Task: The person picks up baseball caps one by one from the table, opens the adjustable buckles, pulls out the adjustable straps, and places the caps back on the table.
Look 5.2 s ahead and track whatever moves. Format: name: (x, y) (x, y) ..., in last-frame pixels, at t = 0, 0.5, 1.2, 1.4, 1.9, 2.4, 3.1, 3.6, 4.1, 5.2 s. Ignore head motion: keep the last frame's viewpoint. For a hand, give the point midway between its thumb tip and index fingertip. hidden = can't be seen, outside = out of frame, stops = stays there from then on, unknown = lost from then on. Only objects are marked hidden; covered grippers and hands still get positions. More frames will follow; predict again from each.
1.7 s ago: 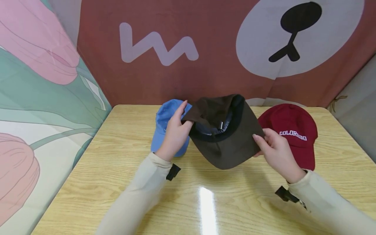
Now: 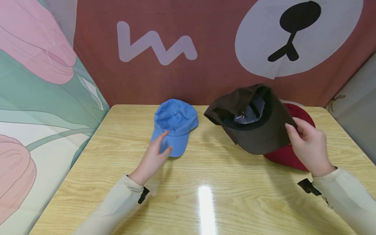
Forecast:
dark brown baseball cap: (251, 117) (246, 120) (233, 113) (231, 114) (227, 117) (226, 119) stops
right hand: (288, 124) (277, 119) (245, 122) (239, 124) (225, 133) (221, 139) (220, 147) (233, 142) (238, 143) (240, 146)

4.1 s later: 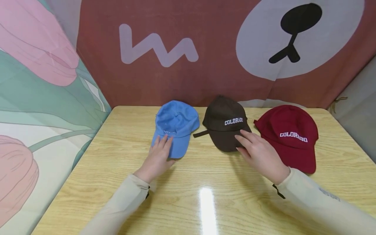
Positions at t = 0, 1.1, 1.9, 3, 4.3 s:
light blue baseball cap: (176, 127) (176, 125) (172, 116) (185, 109) (216, 114)
left hand: (175, 150) (173, 143) (153, 129) (157, 132) (185, 145)
right hand: (239, 144) (241, 148) (239, 149) (228, 146) (227, 134)

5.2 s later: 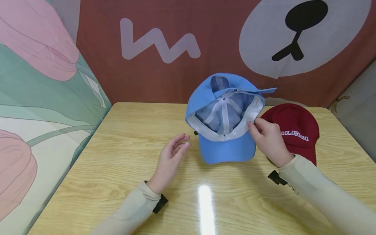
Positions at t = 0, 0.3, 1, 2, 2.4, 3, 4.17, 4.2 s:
light blue baseball cap: (226, 117) (227, 121) (230, 123) (225, 126) (222, 128) (218, 131) (224, 127) (224, 127)
left hand: (189, 140) (188, 135) (198, 125) (201, 129) (200, 130) (196, 123) (207, 133) (207, 133)
right hand: (254, 129) (257, 129) (260, 123) (255, 118) (251, 120) (246, 127) (240, 117) (240, 118)

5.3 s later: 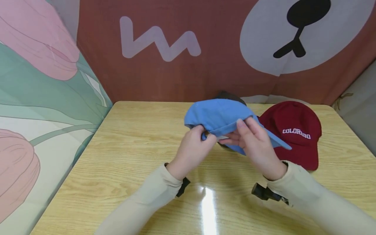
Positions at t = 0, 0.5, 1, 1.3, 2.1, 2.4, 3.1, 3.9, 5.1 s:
light blue baseball cap: (221, 122) (219, 124) (218, 127) (217, 128) (219, 130) (219, 130) (221, 128) (220, 132) (214, 130)
left hand: (210, 138) (210, 141) (211, 140) (212, 142) (210, 144) (211, 144) (216, 141) (204, 132) (210, 102)
right hand: (234, 122) (238, 119) (236, 116) (237, 119) (240, 118) (237, 118) (239, 110) (234, 116) (219, 100)

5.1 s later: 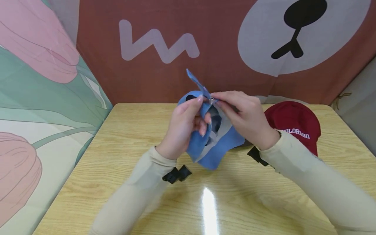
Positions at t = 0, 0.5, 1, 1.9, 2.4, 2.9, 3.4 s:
light blue baseball cap: (213, 131) (213, 128) (211, 123) stops
left hand: (209, 103) (210, 95) (213, 92) (211, 91) (211, 91) (212, 90) (213, 87)
right hand: (217, 101) (220, 96) (222, 94) (224, 90) stops

